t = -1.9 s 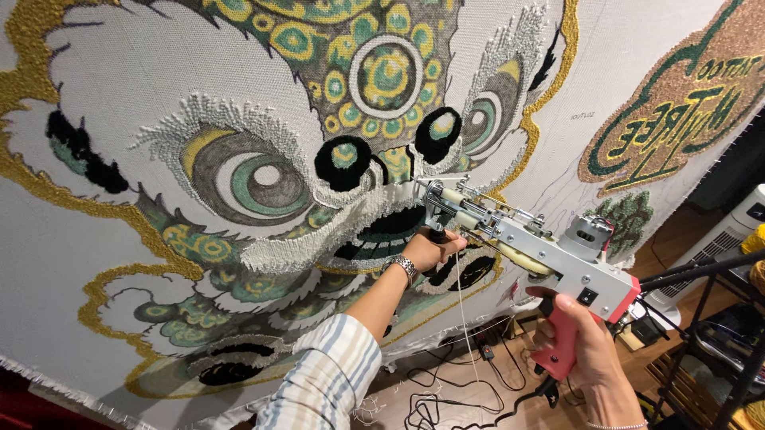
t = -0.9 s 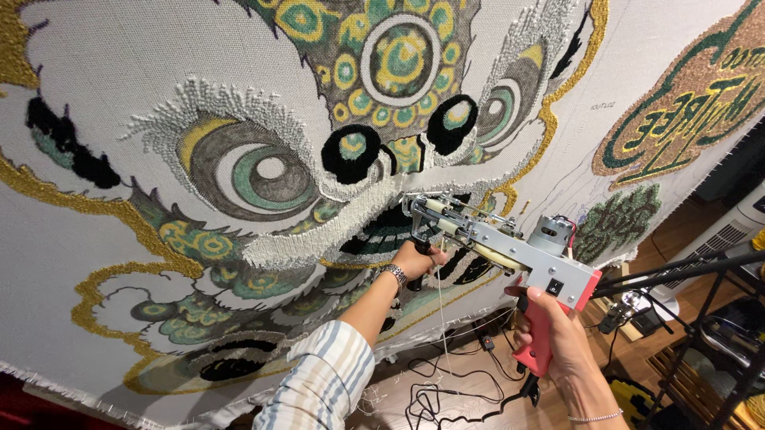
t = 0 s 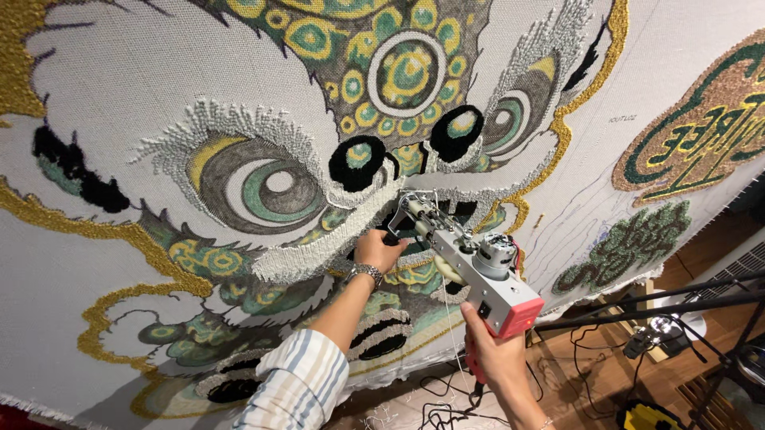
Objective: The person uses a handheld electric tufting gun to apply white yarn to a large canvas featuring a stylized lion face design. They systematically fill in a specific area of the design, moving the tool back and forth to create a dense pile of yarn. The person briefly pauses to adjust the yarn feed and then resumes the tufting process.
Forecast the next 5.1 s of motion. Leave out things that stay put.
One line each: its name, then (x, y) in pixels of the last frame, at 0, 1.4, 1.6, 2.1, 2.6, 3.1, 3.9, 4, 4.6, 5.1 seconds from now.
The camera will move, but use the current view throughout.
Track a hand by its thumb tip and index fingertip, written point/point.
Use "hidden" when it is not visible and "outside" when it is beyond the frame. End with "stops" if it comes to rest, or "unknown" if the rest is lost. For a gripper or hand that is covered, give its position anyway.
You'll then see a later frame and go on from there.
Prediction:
silver tufting gun with red handle: (472, 265) (483, 254) (496, 257) (566, 258) (546, 264) (530, 261) (516, 254) (509, 250) (468, 263) (468, 263)
left hand: (409, 243)/(395, 248) (411, 227)/(397, 235) (435, 236)/(424, 237) (478, 246)/(482, 248) (462, 265)/(465, 267) (452, 274)/(447, 277) (444, 262)/(442, 267) (441, 256)/(438, 261) (418, 246)/(405, 253) (391, 236)/(384, 234)
right hand: (467, 309)/(472, 322) (478, 298)/(482, 305) (496, 304)/(501, 310) (602, 309)/(570, 300) (582, 317)/(554, 316) (561, 307)/(532, 313) (543, 295)/(525, 301) (532, 293)/(514, 300) (468, 305)/(478, 288) (463, 302)/(467, 314)

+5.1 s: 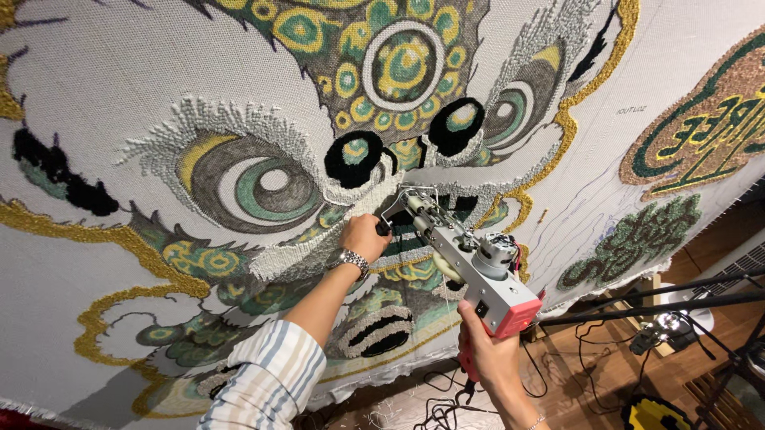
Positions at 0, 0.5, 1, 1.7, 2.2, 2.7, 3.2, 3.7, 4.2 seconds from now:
silver tufting gun with red handle: (470, 264) (470, 259) (474, 254) (485, 252) (558, 255) (592, 262) (605, 286) (648, 352) outside
left hand: (390, 235)/(383, 233) (391, 230)/(383, 229) (392, 224)/(382, 223) (403, 220)/(387, 225) (480, 240)/(476, 240) (486, 251)/(490, 254) (500, 275)/(505, 278) (542, 326)/(547, 321) outside
right hand: (464, 306)/(468, 319) (463, 302)/(466, 314) (468, 299)/(469, 312) (481, 299)/(485, 307) (587, 306)/(563, 302) (670, 303)/(585, 298) (672, 334)/(598, 320) (705, 400)/(655, 387) outside

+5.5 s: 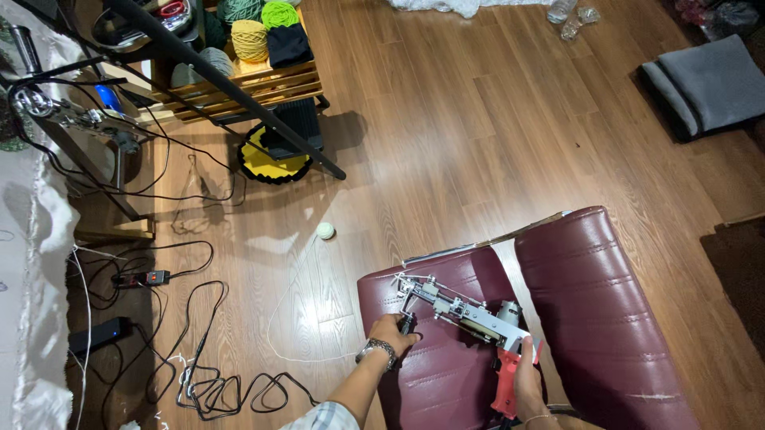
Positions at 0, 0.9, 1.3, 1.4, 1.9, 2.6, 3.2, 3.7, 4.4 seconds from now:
silver tufting gun with red handle: (476, 320) (486, 330) (418, 386) hidden hidden hidden hidden hidden hidden
left hand: (420, 337)/(404, 322) (418, 319)/(407, 310) (345, 270)/(354, 278) (307, 274)/(319, 276) (70, 368)/(82, 354) outside outside unknown
right hand: (529, 339)/(503, 351) (532, 338)/(527, 355) (409, 253)/(385, 251) (385, 247)/(357, 246) (214, 245)/(190, 258) outside outside outside outside

